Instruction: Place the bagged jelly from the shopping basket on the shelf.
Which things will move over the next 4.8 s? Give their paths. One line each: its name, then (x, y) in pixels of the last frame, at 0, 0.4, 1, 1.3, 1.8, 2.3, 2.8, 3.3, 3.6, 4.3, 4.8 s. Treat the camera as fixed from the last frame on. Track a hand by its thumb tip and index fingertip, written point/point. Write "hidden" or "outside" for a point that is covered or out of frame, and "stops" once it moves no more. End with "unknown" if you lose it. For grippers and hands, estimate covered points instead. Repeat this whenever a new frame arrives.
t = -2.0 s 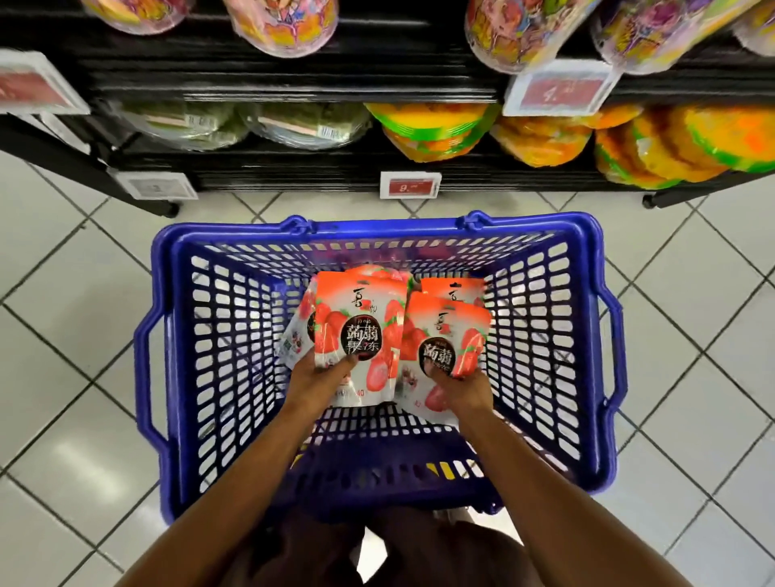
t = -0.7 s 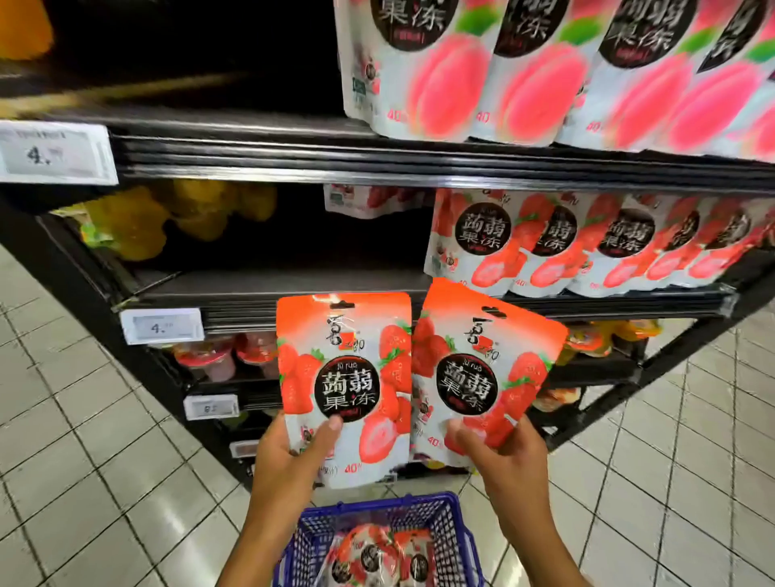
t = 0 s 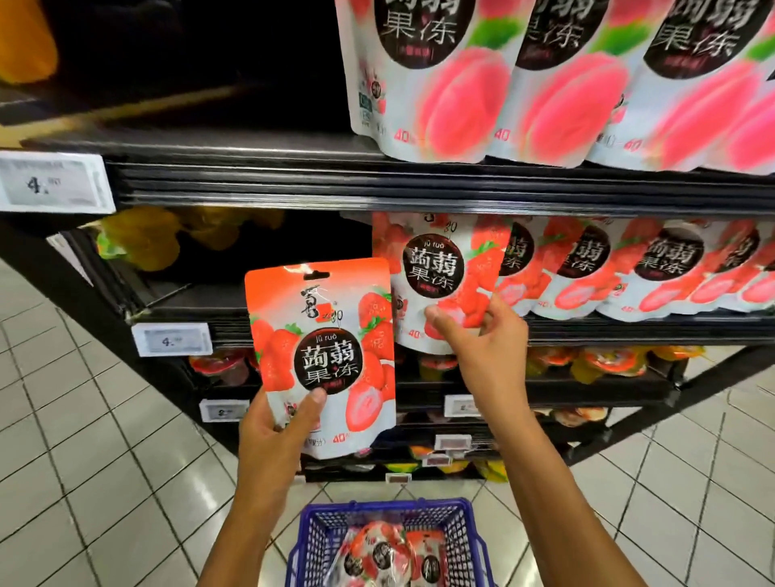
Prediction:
red strawberry jelly pouch: (436, 271) (434, 273) (422, 263) (421, 255) (425, 255) (437, 256) stops
red strawberry jelly pouch: (327, 358) (323, 361) (335, 359) (343, 346) (351, 348) (347, 340) (355, 327) (361, 295) (357, 252) stops
left hand: (318, 397)/(315, 377) (315, 398)/(311, 378) (327, 394)/(324, 373) (335, 381)/(332, 361) (345, 381)/(340, 361) (342, 373)/(338, 355) (353, 360)/(348, 341) (332, 326)/(313, 294) (331, 325)/(328, 279) (346, 343)/(340, 291) (337, 344)/(343, 316)
right hand: (429, 309)/(446, 303) (423, 317)/(448, 295) (420, 307)/(440, 294) (413, 299)/(435, 291) (436, 307)/(445, 290) (455, 306)/(457, 295) (465, 307)/(470, 298) (381, 346)/(395, 314) (362, 289)/(381, 269) (384, 302)/(398, 283) (395, 320)/(413, 304)

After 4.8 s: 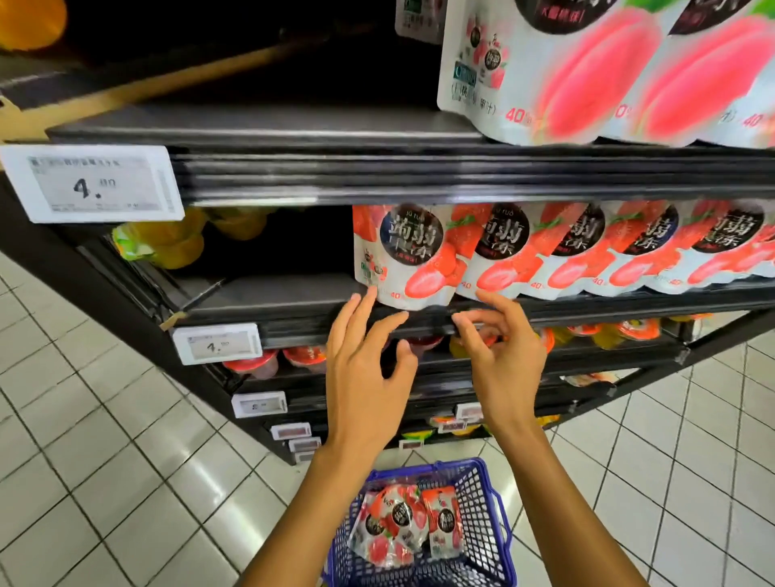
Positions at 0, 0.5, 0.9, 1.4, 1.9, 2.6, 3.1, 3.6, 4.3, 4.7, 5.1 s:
red strawberry jelly pouch: (444, 520) (444, 520) (444, 520) (444, 520) (435, 537) (496, 488) (572, 461) (472, 419) (349, 313) (322, 266) (298, 262)
red strawberry jelly pouch: (401, 513) (401, 513) (401, 513) (402, 518) (392, 532) (421, 499) (423, 459) (315, 408) (260, 380) (237, 358) (234, 358)
left hand: (402, 341)/(406, 311) (405, 485)/(414, 477) (411, 559)/(407, 557) (415, 528)/(409, 537) (401, 543)/(389, 540) (422, 524)/(420, 507) (440, 504)/(416, 472) (325, 454)/(303, 415) (263, 414)/(244, 392) (235, 389)/(224, 365) (224, 393)/(218, 369)
right hand: (460, 312)/(477, 294) (476, 467)/(475, 463) (470, 533)/(467, 530) (447, 541)/(451, 538) (438, 544)/(444, 543) (505, 477)/(491, 479) (527, 494)/(527, 459) (453, 418)/(475, 414) (366, 318)/(391, 309) (342, 276)/(372, 263) (337, 311)/(366, 280)

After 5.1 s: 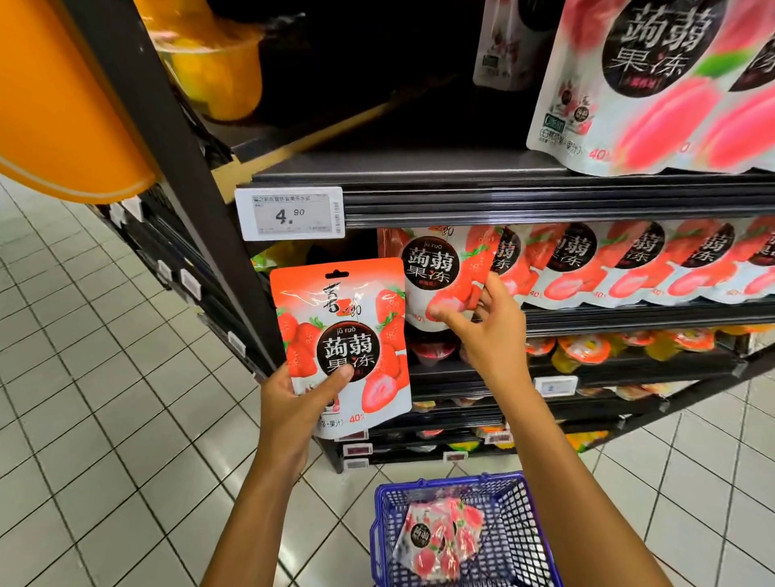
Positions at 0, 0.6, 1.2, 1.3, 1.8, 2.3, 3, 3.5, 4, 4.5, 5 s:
red strawberry jelly pouch: (345, 347) (344, 348) (354, 341) (358, 339) (379, 330) (387, 276) (363, 272) (371, 269) stops
left hand: (348, 373)/(336, 355) (346, 373)/(333, 352) (355, 365)/(345, 348) (359, 362)/(347, 344) (377, 347)/(364, 324) (373, 346)/(359, 305) (387, 353)/(365, 303) (397, 339)/(387, 272) (390, 335)/(381, 276) (431, 414)/(438, 396) (468, 547)/(461, 537)
right hand: (429, 310)/(453, 284) (450, 306)/(455, 284) (460, 304)/(469, 294) (460, 304)/(472, 296) (400, 364)/(410, 325) (406, 305)/(418, 285) (397, 288)/(398, 283) (419, 277)/(423, 279) (423, 290)/(429, 286) (493, 415)/(488, 410) (538, 527)/(532, 522)

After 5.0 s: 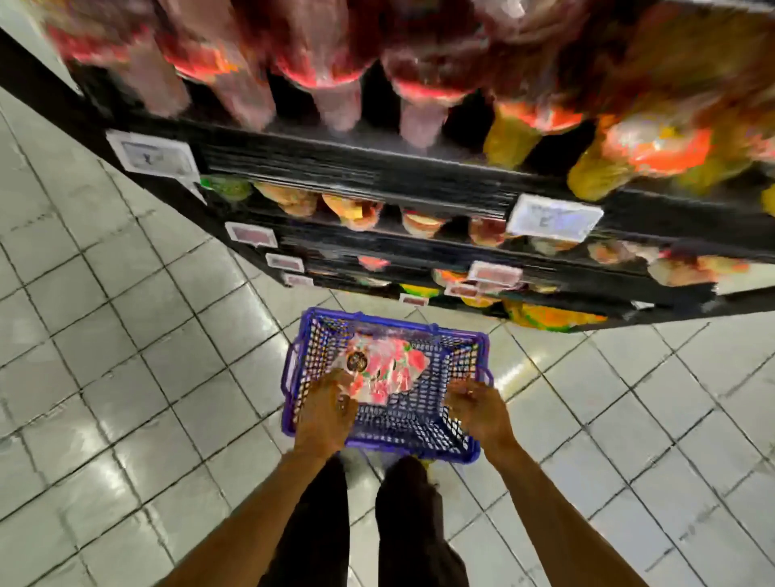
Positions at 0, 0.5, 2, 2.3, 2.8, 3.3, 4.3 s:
pink peach jelly pouch: (358, 363) (358, 363) (333, 302) (209, 45) hidden hidden hidden
left hand: (351, 399)/(352, 385) (341, 398)/(337, 389) (334, 327)/(304, 293) unknown
right hand: (450, 400)/(447, 392) (398, 403)/(397, 400) (465, 376)/(484, 372) (722, 386)/(734, 300) unknown

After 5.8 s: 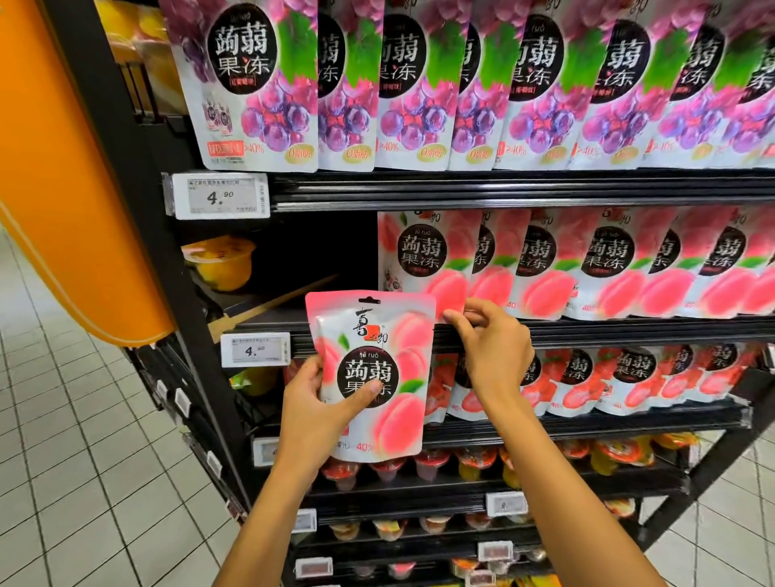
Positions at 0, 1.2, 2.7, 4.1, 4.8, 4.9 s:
pink peach jelly pouch: (369, 374) (383, 262) (376, 248) stops
left hand: (383, 386)/(353, 355) (391, 345)/(376, 301) (395, 345)/(378, 291) outside outside outside
right hand: (449, 307)/(462, 301) (402, 274)/(401, 263) (411, 311)/(417, 289) outside outside outside

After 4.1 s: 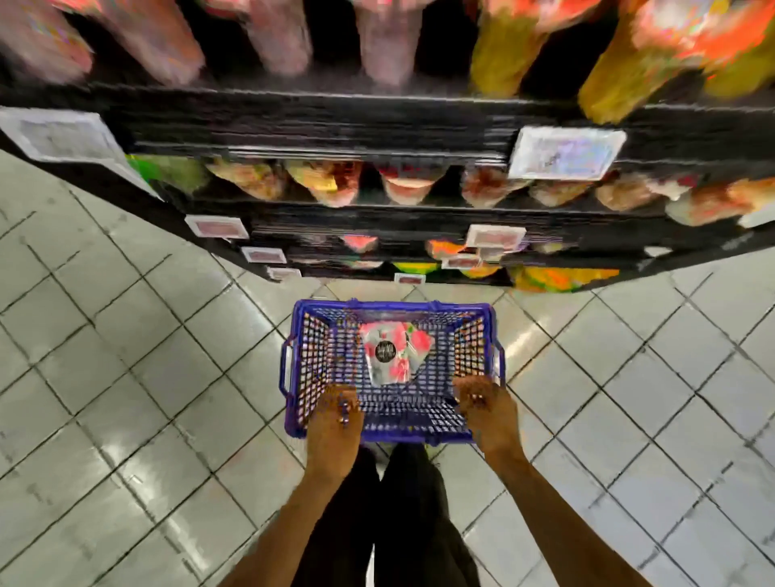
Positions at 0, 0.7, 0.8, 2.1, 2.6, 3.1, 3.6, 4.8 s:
pink peach jelly pouch: (385, 351) (386, 355) (388, 355) outside hidden hidden hidden hidden
left hand: (350, 410)/(353, 400) (390, 366)/(380, 366) (392, 363)/(373, 364) unknown
right hand: (460, 396)/(456, 392) (415, 345)/(423, 332) (410, 349)/(423, 335) (95, 387)/(235, 266) unknown

